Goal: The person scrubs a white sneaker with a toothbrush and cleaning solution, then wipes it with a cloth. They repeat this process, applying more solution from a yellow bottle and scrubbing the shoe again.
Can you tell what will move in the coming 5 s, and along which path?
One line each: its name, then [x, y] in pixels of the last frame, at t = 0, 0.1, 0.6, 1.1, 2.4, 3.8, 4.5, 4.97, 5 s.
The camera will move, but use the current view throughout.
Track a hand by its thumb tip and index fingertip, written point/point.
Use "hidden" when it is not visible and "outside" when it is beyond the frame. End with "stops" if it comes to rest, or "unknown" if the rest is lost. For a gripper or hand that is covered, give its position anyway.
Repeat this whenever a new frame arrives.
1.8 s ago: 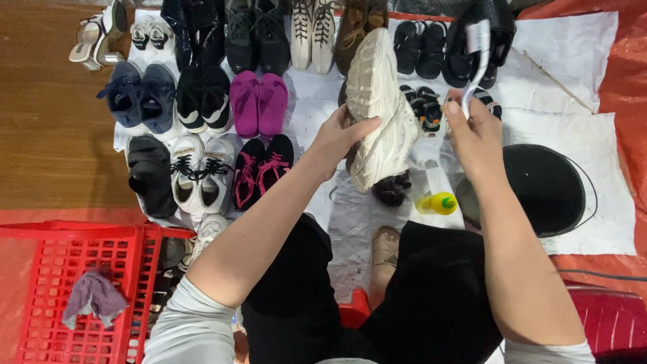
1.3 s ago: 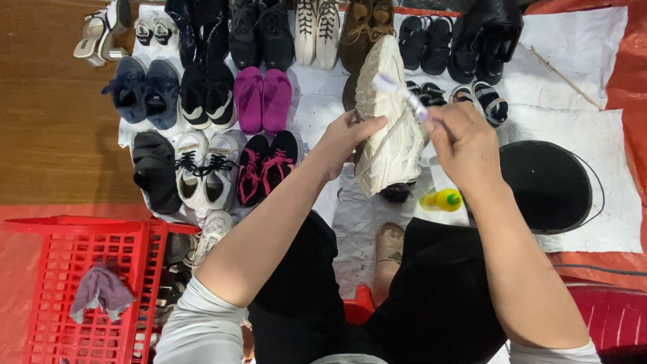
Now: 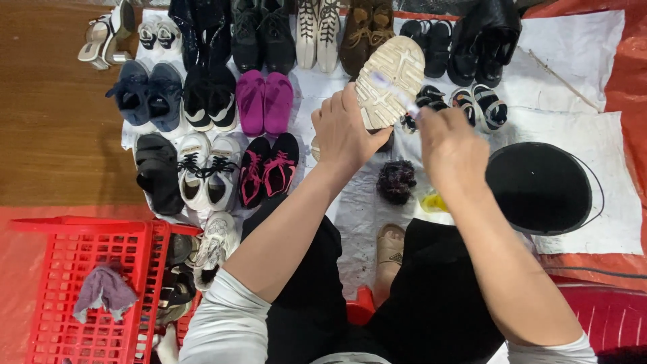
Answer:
white sneaker: [379, 96] [382, 97] [373, 88] [379, 99] [386, 113] [369, 92] [375, 93] [372, 89] [373, 88]
purple and white toothbrush: [406, 101] [440, 77] [424, 93] [426, 94] [419, 115] [397, 148] [396, 140] [411, 130] [419, 119]
left hand: [387, 131]/[351, 84] [389, 132]/[356, 84] [387, 124]/[338, 85] [391, 107]/[361, 92] [376, 87]/[393, 99] [350, 82]/[338, 83] [376, 98]/[349, 87] [356, 87]/[347, 77] [352, 88]/[347, 77]
right hand: [421, 120]/[420, 113] [453, 100]/[453, 94] [439, 116]/[438, 110] [442, 116]/[439, 108] [440, 126]/[432, 116] [422, 146]/[413, 138] [424, 140]/[415, 134] [440, 142]/[433, 126] [445, 138]/[439, 121]

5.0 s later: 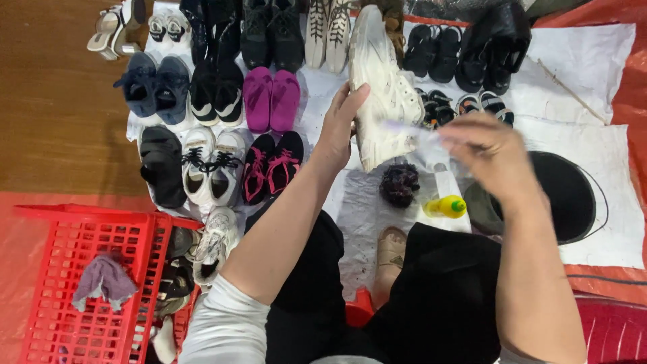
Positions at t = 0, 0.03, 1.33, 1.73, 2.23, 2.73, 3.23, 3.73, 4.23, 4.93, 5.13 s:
white sneaker: [382, 89] [383, 88] [366, 81] [367, 80] [359, 77] [371, 81] [373, 86] [349, 74] [363, 72] [360, 77] [351, 76]
purple and white toothbrush: [420, 131] [429, 121] [447, 102] [422, 104] [412, 113] [427, 88] [436, 93] [413, 117] [426, 89] [413, 117] [407, 137]
left hand: [367, 86]/[357, 76] [363, 87]/[357, 76] [333, 69]/[355, 63] [348, 72]/[347, 70] [338, 72]/[350, 70] [351, 75]/[372, 79] [356, 76]/[370, 86] [315, 62]/[343, 48] [329, 62]/[362, 51] [333, 63]/[359, 58] [327, 63]/[351, 54]
right hand: [448, 145]/[443, 129] [453, 141]/[448, 124] [467, 136]/[463, 118] [443, 125]/[436, 125] [423, 134]/[420, 122] [453, 109]/[450, 99] [469, 108]/[467, 101] [438, 142]/[437, 128] [455, 116]/[454, 104] [429, 135]/[438, 142] [428, 150]/[431, 157]

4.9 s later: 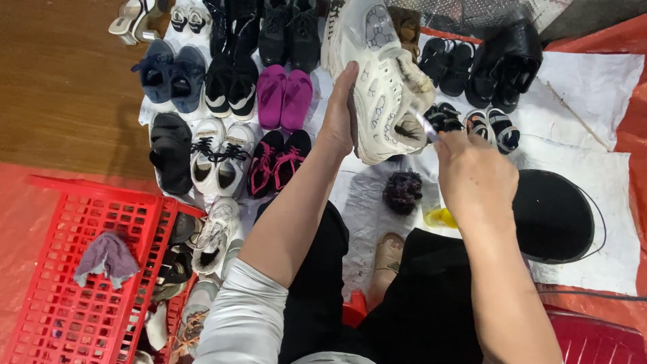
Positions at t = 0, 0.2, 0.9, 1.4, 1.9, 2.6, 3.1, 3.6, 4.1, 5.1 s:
white sneaker: [378, 81] [369, 79] [366, 80] [383, 89] [394, 98] [406, 116] [409, 118] [403, 105] [400, 100] [390, 105]
purple and white toothbrush: [426, 124] [417, 143] [429, 121] [443, 105] [461, 95] [473, 91] [449, 104] [453, 101] [458, 99] [436, 122]
left hand: [354, 65]/[378, 64] [348, 64]/[371, 59] [331, 59]/[383, 57] [353, 65]/[398, 70] [371, 71]/[409, 74] [395, 90]/[410, 96] [403, 101]/[400, 103] [389, 84]/[394, 104] [379, 76]/[414, 82] [371, 68]/[413, 85]
right hand: [440, 143]/[447, 151] [437, 157]/[439, 165] [449, 156]/[444, 146] [441, 135]/[436, 152] [458, 123]/[452, 129] [478, 127]/[478, 112] [465, 132]/[463, 120] [467, 134]/[465, 118] [465, 131]/[461, 118] [435, 145]/[428, 134]

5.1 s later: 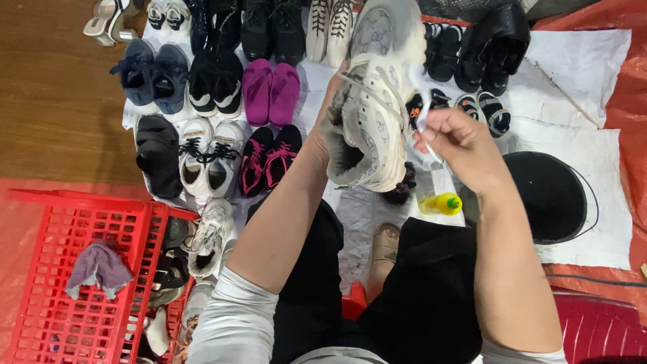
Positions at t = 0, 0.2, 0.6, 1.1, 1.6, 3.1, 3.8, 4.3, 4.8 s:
white sneaker: [376, 97] [372, 95] [378, 96] [386, 96] [383, 95] [368, 96] [364, 90] [422, 73] [398, 84]
purple and white toothbrush: [424, 111] [433, 103] [433, 108] [431, 114] [434, 108] [433, 65] [405, 75] [514, 44] [461, 67]
left hand: [354, 59]/[399, 75] [352, 59]/[395, 75] [359, 63]/[398, 78] [363, 70]/[376, 66] [378, 76]/[357, 61] [362, 78]/[337, 79] [353, 79]/[317, 75] [412, 112]/[345, 59] [406, 113]/[407, 92]
right hand: [425, 135]/[417, 124] [432, 130]/[425, 121] [433, 134]/[424, 125] [436, 143]/[429, 132] [439, 130]/[435, 118] [441, 103]/[442, 85] [381, 140]/[411, 71] [468, 94]/[494, 68] [431, 111]/[458, 85]

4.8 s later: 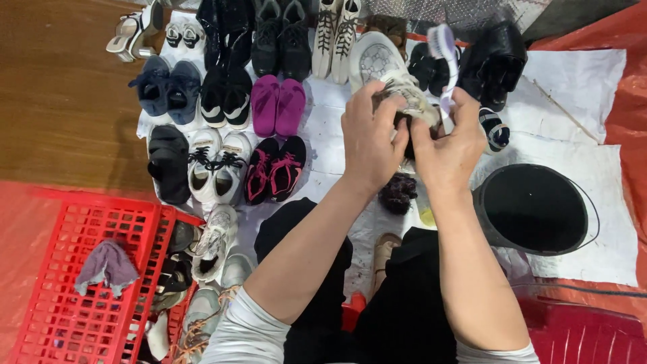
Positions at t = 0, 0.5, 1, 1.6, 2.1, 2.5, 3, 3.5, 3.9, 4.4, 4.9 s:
white sneaker: [392, 93] [378, 97] [380, 111] [421, 83] [409, 78] [389, 77] [394, 85] [367, 89] [349, 110] [347, 132] [347, 126]
purple and white toothbrush: [450, 77] [425, 88] [438, 85] [521, 93] [486, 93] [472, 80] [425, 106] [492, 87] [441, 237] [426, 283] hidden
left hand: [401, 120]/[401, 100] [379, 104]/[384, 95] [369, 96]/[372, 100] [404, 110]/[367, 86] [427, 126]/[367, 76] [396, 112]/[340, 64] [400, 129]/[348, 72] [379, 118]/[328, 81] [357, 125]/[321, 87] [347, 143]/[339, 102] [345, 148]/[338, 110]
right hand: [423, 117]/[447, 93] [391, 124]/[423, 95] [409, 127]/[425, 112] [454, 108]/[469, 101] [439, 120]/[448, 109] [462, 117]/[464, 103] [447, 131]/[442, 111] [487, 126]/[493, 105] [443, 249]/[448, 234] [426, 294]/[425, 280] [412, 250]/[423, 250]

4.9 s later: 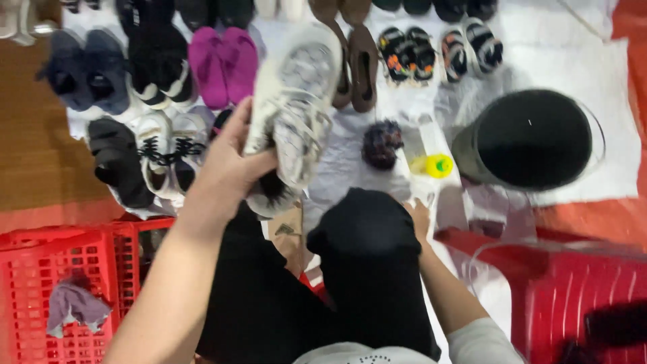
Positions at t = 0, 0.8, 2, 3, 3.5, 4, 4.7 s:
white sneaker: [291, 116] [322, 85] [373, 39] [360, 72] [344, 70] [320, 47] [330, 52]
dark patterned cloth: [382, 145] [383, 143] [364, 69] outside [450, 11] [392, 83] [386, 23]
left hand: [291, 153]/[277, 90] [338, 117]/[286, 61] [372, 106]/[309, 49] [371, 117]/[292, 45] [328, 108]/[300, 50] [298, 65]/[294, 41] [358, 106]/[279, 38]
right hand: [406, 204]/[417, 199] [381, 139]/[388, 145] [366, 95]/[372, 65] [455, 9]/outside [463, 4]/outside [390, 83]/[391, 65] [391, 52]/[389, 24]

